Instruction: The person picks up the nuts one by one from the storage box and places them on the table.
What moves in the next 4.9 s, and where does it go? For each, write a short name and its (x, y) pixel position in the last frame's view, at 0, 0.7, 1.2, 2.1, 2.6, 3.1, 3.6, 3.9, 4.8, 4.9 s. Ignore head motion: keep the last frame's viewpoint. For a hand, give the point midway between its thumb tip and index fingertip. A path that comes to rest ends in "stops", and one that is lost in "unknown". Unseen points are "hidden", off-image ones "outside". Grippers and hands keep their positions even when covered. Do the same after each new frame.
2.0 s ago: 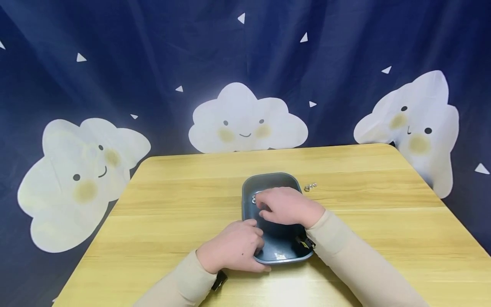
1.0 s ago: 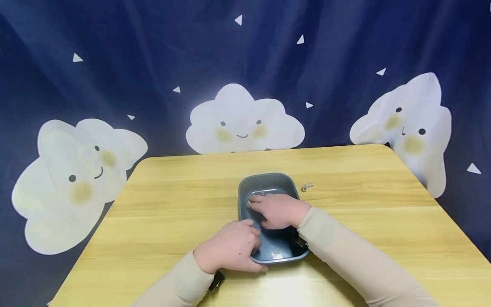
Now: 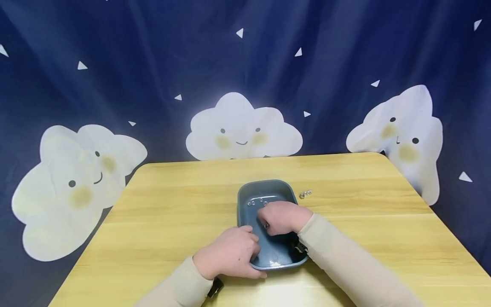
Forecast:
small silver hex nut: (265, 225) (267, 220) (279, 215) (304, 194) (313, 190) (314, 190) (313, 190) (312, 190) hidden hidden
right hand: (267, 227) (268, 225) (280, 218) (304, 195) (313, 191) (316, 189) (312, 189) (312, 189) (306, 184) (305, 184)

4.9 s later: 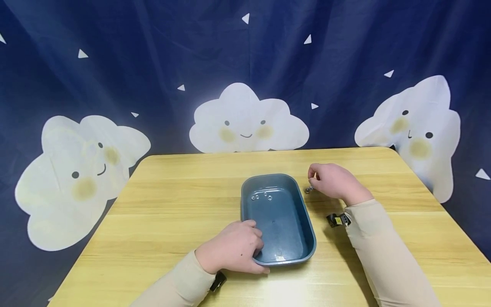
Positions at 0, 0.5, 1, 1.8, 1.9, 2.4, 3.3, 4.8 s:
small silver hex nut: (270, 198) (270, 198) (270, 198) (270, 198) (270, 198) (270, 198) hidden (281, 212)
right hand: (312, 179) (305, 180) (296, 185) (287, 193) (286, 194) (274, 201) (271, 213) (283, 213)

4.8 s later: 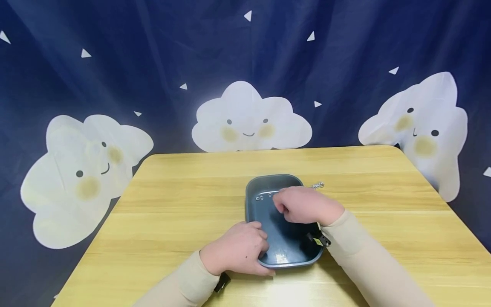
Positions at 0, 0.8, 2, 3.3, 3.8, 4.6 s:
small silver hex nut: (284, 211) (297, 202) (322, 190) (316, 194) hidden hidden
right hand: (286, 212) (299, 202) (326, 189) (315, 188) (299, 184) (291, 187)

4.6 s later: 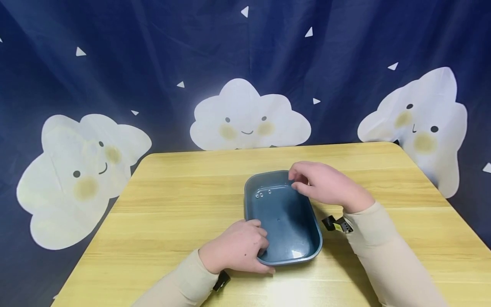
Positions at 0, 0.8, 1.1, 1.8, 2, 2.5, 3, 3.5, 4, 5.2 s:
small silver hex nut: (269, 192) hidden hidden hidden hidden hidden (279, 218) (280, 215) (280, 215) (316, 186)
right hand: (289, 185) (262, 202) (262, 206) (265, 211) (267, 210) (271, 214) (282, 219) (283, 217) (284, 216) (320, 184)

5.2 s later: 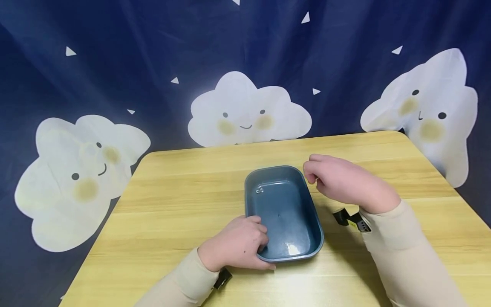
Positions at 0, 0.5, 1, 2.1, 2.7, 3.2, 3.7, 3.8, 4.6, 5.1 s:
right hand: (320, 180) (322, 179) (321, 181) (323, 180) (319, 179) (302, 177) (285, 188) (285, 189) (265, 204) (266, 208)

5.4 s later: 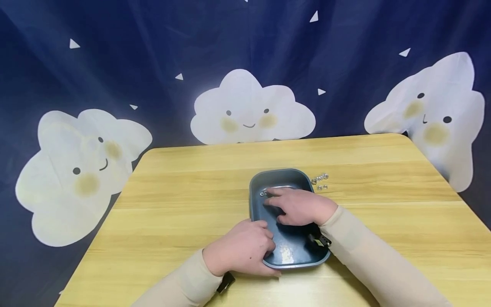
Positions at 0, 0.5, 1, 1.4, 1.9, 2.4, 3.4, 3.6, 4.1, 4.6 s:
small silver hex nut: hidden hidden (271, 204) (284, 214) (284, 216) (286, 216) (297, 208) (306, 198) (320, 185) (328, 184)
right hand: (271, 212) (271, 210) (276, 211) (283, 215) (287, 216) (288, 221) (300, 207) (310, 199) (324, 188) (331, 186)

